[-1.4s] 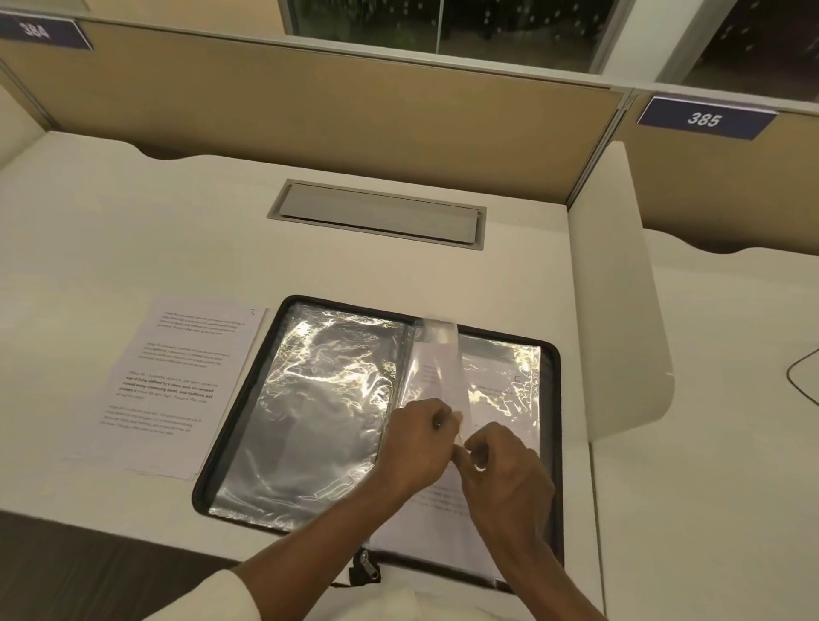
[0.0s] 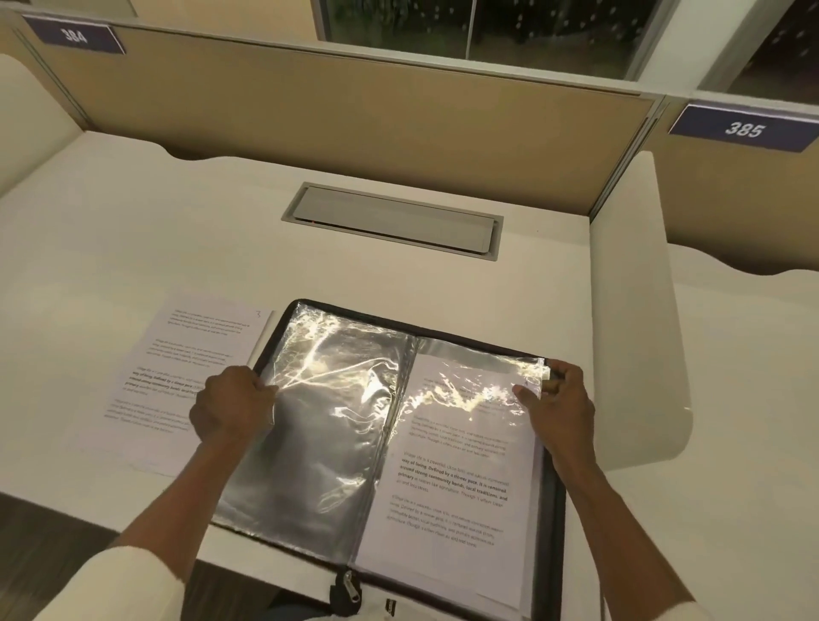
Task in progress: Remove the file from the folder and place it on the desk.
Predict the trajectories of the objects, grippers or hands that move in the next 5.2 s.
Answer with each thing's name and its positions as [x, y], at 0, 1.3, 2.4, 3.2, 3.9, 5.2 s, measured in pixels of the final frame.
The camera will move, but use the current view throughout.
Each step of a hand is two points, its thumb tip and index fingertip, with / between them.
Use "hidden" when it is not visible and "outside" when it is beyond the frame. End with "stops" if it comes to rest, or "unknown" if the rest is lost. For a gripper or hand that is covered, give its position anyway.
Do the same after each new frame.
printed paper sheet: [457, 476] [457, 476] [451, 471] [460, 439] [474, 314] [394, 338]
clear plastic sleeve: [320, 435] [301, 429] stops
clear plastic sleeve: [461, 467] [458, 473] [458, 462] [453, 450] stops
left hand: [275, 385]/[262, 396] [460, 379]/[462, 383] [461, 364]/[450, 397] [451, 490]/[411, 426] [450, 498]/[415, 433] [359, 356]/[341, 343]
right hand: [513, 387]/[546, 366] [476, 388]/[490, 392] [475, 371]/[479, 356] [483, 346]/[499, 339] [508, 228]/[514, 224] [427, 225]/[428, 222]

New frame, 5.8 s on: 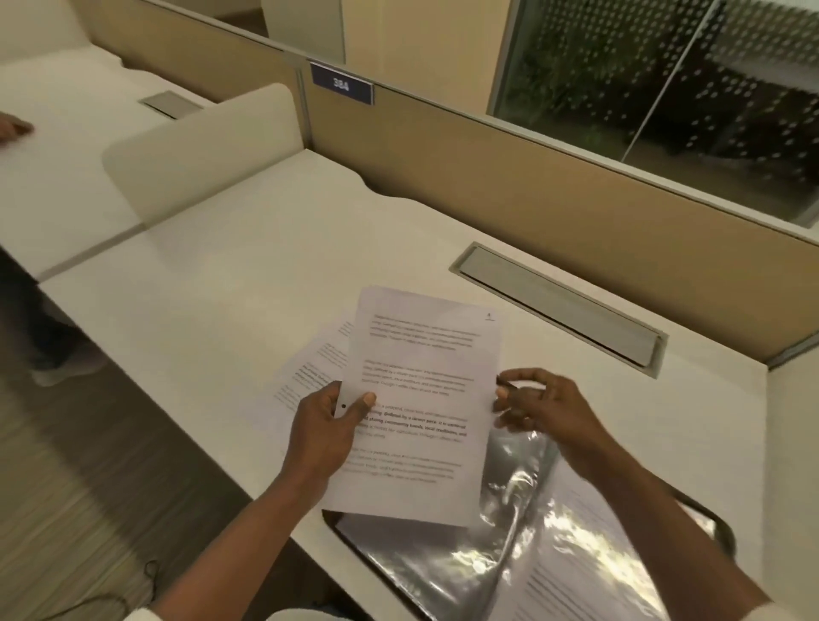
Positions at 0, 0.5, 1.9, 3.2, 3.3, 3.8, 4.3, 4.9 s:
printed paper sheet: [416, 403] [337, 382] stops
clear plastic sleeve: [595, 557] [595, 557] [595, 557] [605, 606] [610, 608] [619, 586] [500, 517] [468, 497]
left hand: [373, 393]/[373, 390] [306, 353]/[303, 358] [374, 381]/[355, 376] [569, 607]/[557, 554] [599, 605]/[565, 561] [602, 549]/[598, 566] [492, 457]/[481, 470] [431, 434]/[420, 432]
right hand: [499, 394]/[502, 381] [381, 409]/[385, 407] [420, 444]/[420, 438] [654, 620]/outside [654, 615]/outside [594, 604]/[597, 589] [619, 588]/[643, 558] [628, 550]/[681, 514]

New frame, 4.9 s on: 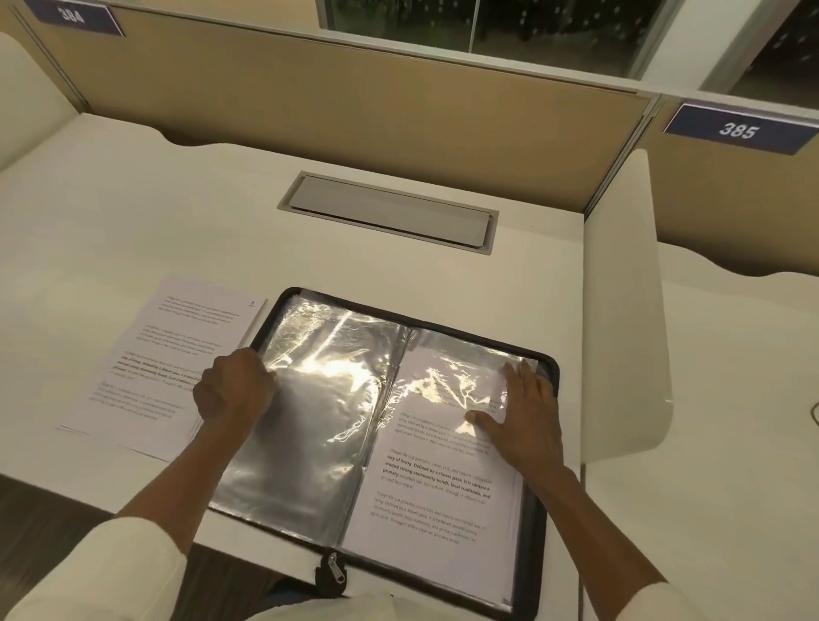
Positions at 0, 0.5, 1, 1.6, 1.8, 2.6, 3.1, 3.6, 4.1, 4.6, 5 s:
printed paper sheet: [442, 471] [442, 471] [437, 479] [436, 475] [434, 473] [441, 483] [443, 479] [454, 451] [477, 362] [487, 284] [482, 214]
clear plastic sleeve: [314, 420] [296, 416] stops
left hand: [268, 375]/[255, 378] [378, 386]/[365, 380] [441, 386]/[422, 404] [440, 347]/[436, 376] [428, 343]/[446, 379] [451, 346]/[449, 383] [436, 430]/[410, 391] [440, 465]/[404, 397] stops
right hand: [467, 410]/[508, 364] [469, 410]/[498, 366] [469, 404]/[479, 396] [452, 394]/[469, 375] [454, 347]/[463, 347] [467, 369]/[466, 355] [478, 390]/[489, 377] [488, 353]/[503, 351] [498, 285]/[506, 283] [518, 202]/[522, 199] [517, 128]/[526, 130]

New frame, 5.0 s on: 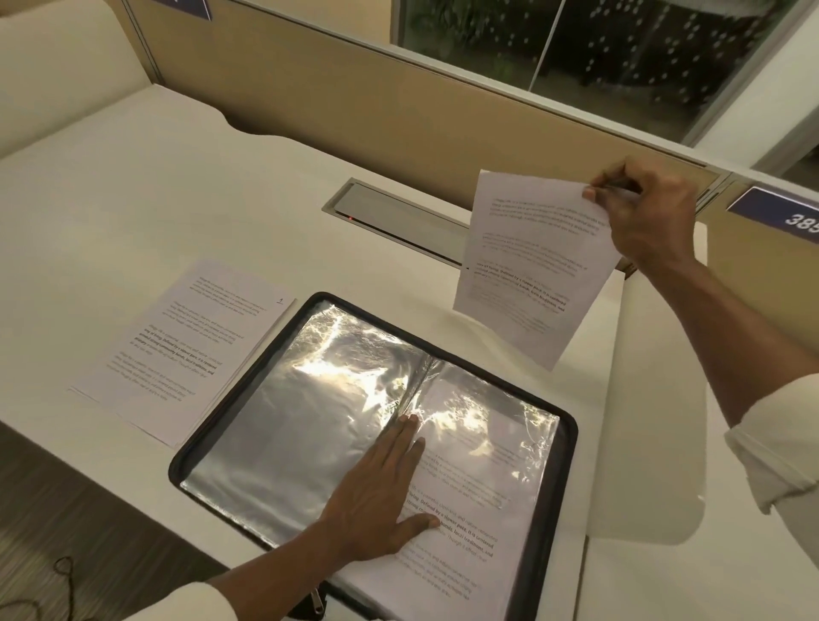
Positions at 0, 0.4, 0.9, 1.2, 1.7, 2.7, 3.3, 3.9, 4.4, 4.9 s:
printed paper sheet: [535, 262] [515, 304] [419, 385] [332, 371] [210, 339] [198, 350] [185, 344] stops
left hand: [441, 514]/[418, 434] [435, 425]/[391, 376] [360, 384]/[363, 375] [274, 372]/[279, 365] [156, 321]/[149, 325] [155, 321]/[137, 308] [248, 346]/[232, 349] [384, 483]/[394, 440] [391, 519]/[410, 445] [425, 499]/[417, 453]
right hand: [589, 185]/[597, 188] [565, 201]/[573, 201] [467, 280]/[474, 275] [397, 319]/[409, 320] [258, 366]/[267, 363] [226, 361]/[254, 346] [299, 401]/[302, 390] [425, 457]/[486, 435] [471, 458]/[527, 423] [486, 491]/[548, 467]

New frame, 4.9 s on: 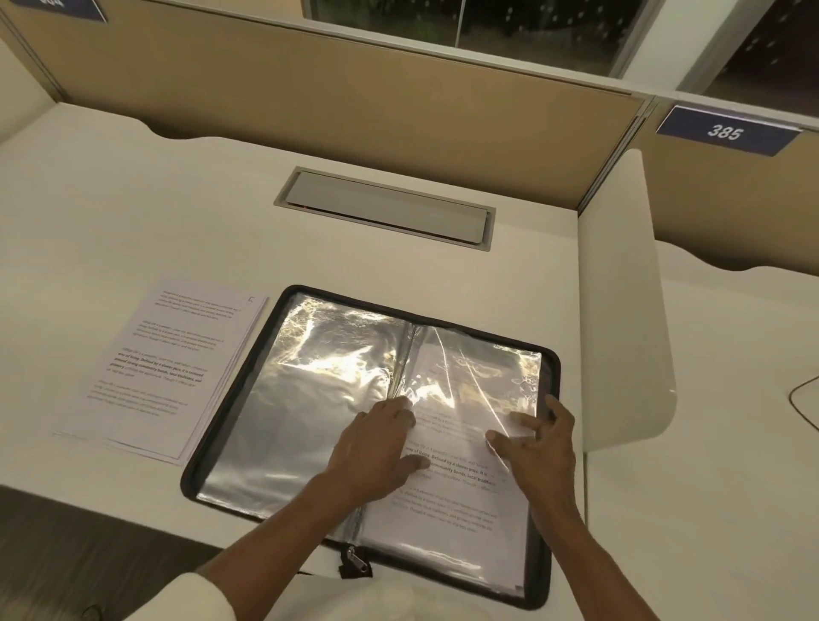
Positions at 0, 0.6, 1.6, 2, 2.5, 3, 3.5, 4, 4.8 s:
clear plastic sleeve: [458, 458] [401, 452] [321, 416] [310, 408] stops
left hand: [435, 453]/[419, 415] [383, 417]/[386, 417] [273, 374]/[248, 356] [399, 379]/[385, 374] [435, 437]/[431, 385] [455, 408]/[431, 401] [411, 367]/[411, 372] [441, 353]/[432, 374] [471, 346]/[470, 356]
right hand: [488, 433]/[539, 399] [432, 450]/[432, 415] [464, 439]/[503, 392] [472, 427]/[513, 388] [477, 418]/[523, 370] [478, 415]/[515, 375] [449, 438]/[455, 423] [454, 373]/[468, 364] [475, 346]/[466, 336]

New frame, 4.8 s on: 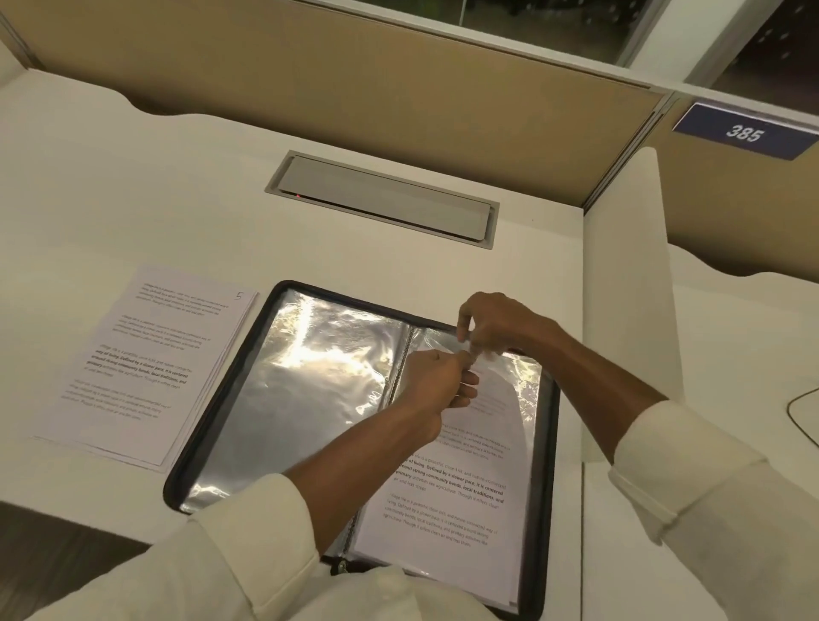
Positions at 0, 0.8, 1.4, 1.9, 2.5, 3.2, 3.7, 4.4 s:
printed paper sheet: [448, 480] [452, 475] [476, 392] [498, 297] [510, 206] [371, 315] [176, 314] [126, 362]
left hand: [473, 356]/[471, 365] [450, 460]/[417, 393] [446, 475]/[417, 401] [444, 476]/[417, 405] [444, 473]/[421, 403] [302, 326]/[293, 315] [117, 334]/[126, 326] [85, 358]/[67, 365]
right hand: [476, 353]/[467, 342] [495, 374]/[504, 367] [507, 310]/[513, 306] [544, 213]/[543, 213] [568, 104]/[570, 110] [437, 189]/[434, 186] [257, 301]/[264, 292] [180, 365]/[194, 352]

